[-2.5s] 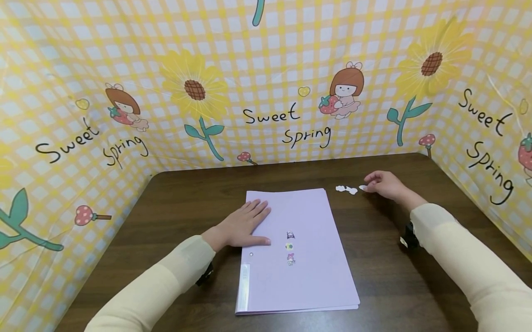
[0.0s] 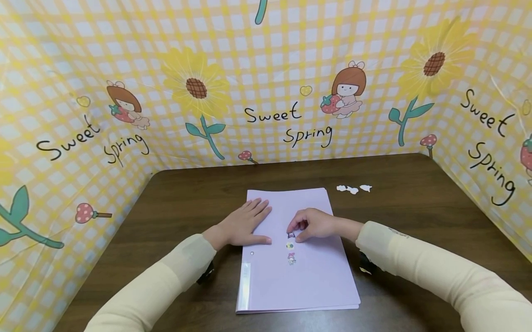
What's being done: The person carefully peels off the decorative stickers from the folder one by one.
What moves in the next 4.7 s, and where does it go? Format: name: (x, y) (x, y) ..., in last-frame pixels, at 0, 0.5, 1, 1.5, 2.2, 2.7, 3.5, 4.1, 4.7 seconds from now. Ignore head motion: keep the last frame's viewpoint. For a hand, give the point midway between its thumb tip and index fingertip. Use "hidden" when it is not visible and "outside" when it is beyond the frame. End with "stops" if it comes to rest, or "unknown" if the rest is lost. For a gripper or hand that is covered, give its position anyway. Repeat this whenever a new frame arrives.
dark purple cartoon sticker: (291, 235) (291, 235) (291, 236) (291, 235) (290, 234) (290, 234) (298, 220) (320, 206) (342, 199)
right hand: (282, 235) (282, 235) (282, 235) (283, 235) (283, 234) (283, 231) (291, 214) (311, 203) (331, 194)

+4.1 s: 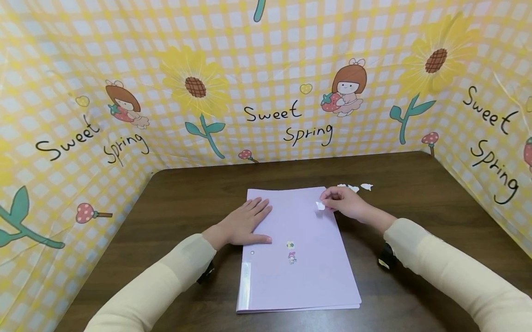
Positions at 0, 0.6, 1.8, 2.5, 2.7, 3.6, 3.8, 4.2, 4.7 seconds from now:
dark purple cartoon sticker: (320, 206) (343, 198) (380, 185) stops
right hand: (312, 202) (332, 193) (371, 183) (373, 183) (373, 184) (371, 184) (371, 184) (371, 184) (365, 180)

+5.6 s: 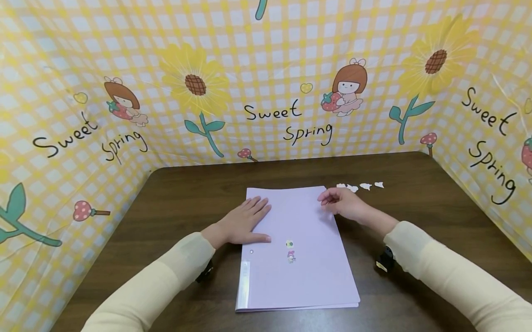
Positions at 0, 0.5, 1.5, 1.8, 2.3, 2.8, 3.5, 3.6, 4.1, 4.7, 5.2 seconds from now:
right hand: (312, 203) (291, 221) (280, 241) stops

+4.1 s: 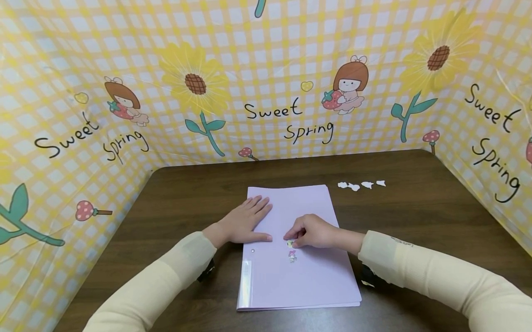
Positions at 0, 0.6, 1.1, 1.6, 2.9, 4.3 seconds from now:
green and white cartoon sticker: (290, 243) (291, 243) (292, 244) (293, 239) (331, 199) (392, 180)
right hand: (280, 241) (282, 243) (284, 242) (287, 238) (323, 199) (382, 178)

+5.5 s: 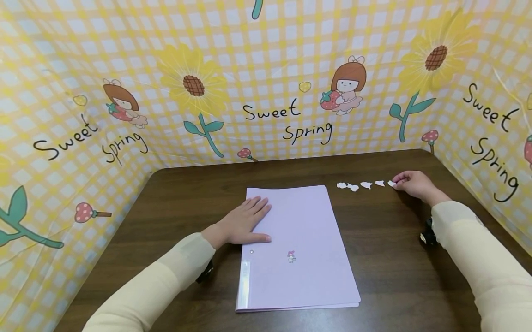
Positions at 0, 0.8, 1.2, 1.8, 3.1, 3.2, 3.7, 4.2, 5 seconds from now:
right hand: (382, 184) (383, 182) (378, 180) (347, 186) (297, 219) (294, 222) (284, 241) (281, 253) (281, 256)

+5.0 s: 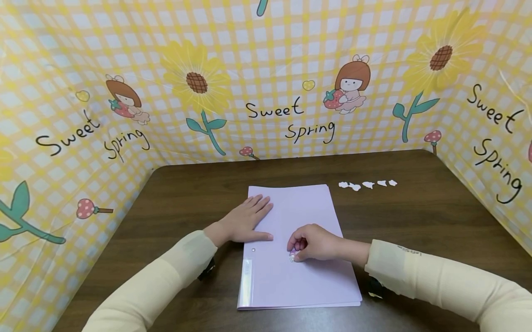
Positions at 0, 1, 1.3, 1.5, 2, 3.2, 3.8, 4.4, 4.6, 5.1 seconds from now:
pink bunny cartoon sticker: (293, 255) (293, 256) (294, 256) (294, 257) (292, 257) (293, 257) (294, 256) (294, 255) (297, 250) (304, 238)
right hand: (283, 255) (285, 256) (285, 256) (285, 255) (284, 255) (282, 257) (284, 256) (287, 251) (290, 247) (298, 238)

